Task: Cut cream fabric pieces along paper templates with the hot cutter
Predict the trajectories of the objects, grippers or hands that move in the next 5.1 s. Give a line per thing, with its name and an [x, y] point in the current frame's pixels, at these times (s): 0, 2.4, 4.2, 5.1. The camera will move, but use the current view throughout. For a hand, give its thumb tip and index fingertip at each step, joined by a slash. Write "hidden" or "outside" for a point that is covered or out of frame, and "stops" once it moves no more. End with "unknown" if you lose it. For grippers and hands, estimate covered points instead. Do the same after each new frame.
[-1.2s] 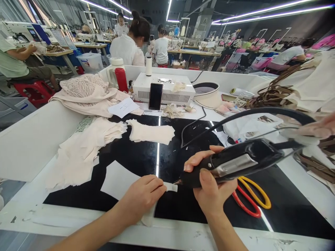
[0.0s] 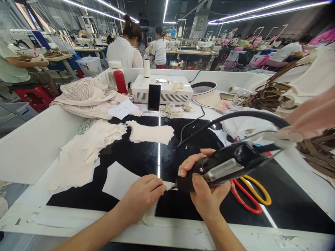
black handheld hot cutter: [222, 167] [226, 194] [217, 197] [235, 180]
cream fabric piece: [127, 186] [136, 177] [139, 177] [139, 177]
left hand: [160, 190]/[167, 189] [152, 184]/[159, 184] [162, 206]/[170, 193] [162, 225]/[170, 196]
right hand: [191, 170]/[203, 154] [192, 187]/[206, 172] [194, 190]/[204, 174] [197, 176]/[214, 162]

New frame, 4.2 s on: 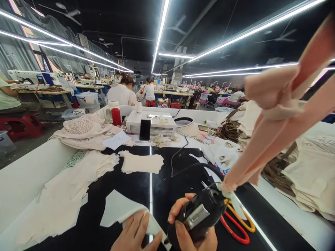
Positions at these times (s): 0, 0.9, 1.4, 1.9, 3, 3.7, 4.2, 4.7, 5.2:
black handheld hot cutter: [198, 215] [206, 197] [199, 195] [194, 191] [182, 179] [177, 179] [177, 174] [197, 187] [213, 202]
cream fabric piece: [130, 213] [131, 213] [130, 212] [130, 211] [132, 211] [132, 211] [138, 215] [145, 219] [143, 222]
left hand: outside/[164, 230] outside/[164, 235] outside/[164, 234] outside/[164, 235] outside/[164, 233] [159, 250]/[165, 231] unknown
right hand: [180, 211]/[188, 196] [182, 198]/[192, 184] [174, 198]/[185, 183] [172, 194]/[182, 180] [164, 183]/[172, 173] [160, 180]/[168, 171] [162, 175]/[168, 167] [181, 190]/[188, 178] [191, 210]/[196, 189]

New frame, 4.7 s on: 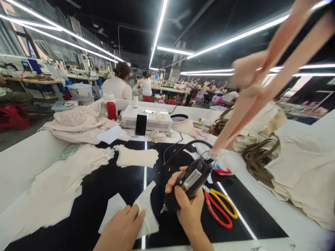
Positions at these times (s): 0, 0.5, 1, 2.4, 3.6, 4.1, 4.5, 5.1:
black handheld hot cutter: [189, 181] [204, 195] [198, 199] [194, 196] [193, 190] [190, 185] [190, 189] [191, 191]
left hand: [130, 224]/[144, 213] [147, 234]/[156, 238] [154, 236]/[157, 232] [148, 229]/[154, 228] [148, 243]/[156, 229] [149, 245]/[156, 229] outside/[158, 232] [145, 245]/[151, 226]
right hand: [174, 184]/[181, 173] [183, 202]/[189, 184] [177, 207]/[184, 187] [179, 200]/[183, 185] [172, 193]/[180, 181] [171, 189]/[179, 176] [170, 192]/[178, 179] [170, 196]/[178, 181]

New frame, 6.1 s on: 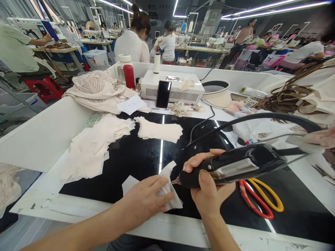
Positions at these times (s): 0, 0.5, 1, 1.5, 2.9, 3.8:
black handheld hot cutter: [231, 167] [231, 168] [229, 170] [228, 172] [226, 164] [222, 153]
cream fabric piece: [160, 185] [158, 201] stops
left hand: [167, 208]/[173, 193] [160, 181]/[172, 178] [157, 173]/[170, 178] [154, 173]/[165, 180] [156, 182]/[168, 186] [156, 181]/[169, 187]
right hand: [198, 165]/[211, 153] [199, 170]/[212, 155] [197, 170]/[213, 157] [197, 171]/[212, 158] [194, 162]/[207, 152] [193, 154]/[207, 144]

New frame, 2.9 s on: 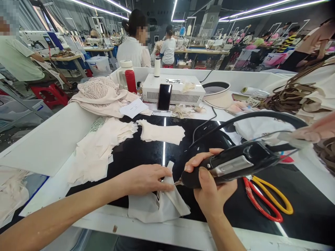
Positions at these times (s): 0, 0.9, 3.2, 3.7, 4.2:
black handheld hot cutter: [230, 165] [223, 152] [268, 141] stops
cream fabric piece: [161, 202] [161, 202] hidden hidden [143, 166]
right hand: [197, 163]/[210, 153] [196, 155]/[210, 145] unknown

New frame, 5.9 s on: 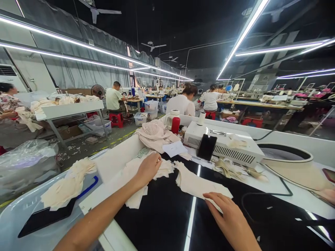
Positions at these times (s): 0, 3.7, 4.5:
black handheld hot cutter: outside outside [319, 250]
left hand: [160, 161]/[161, 163] outside outside

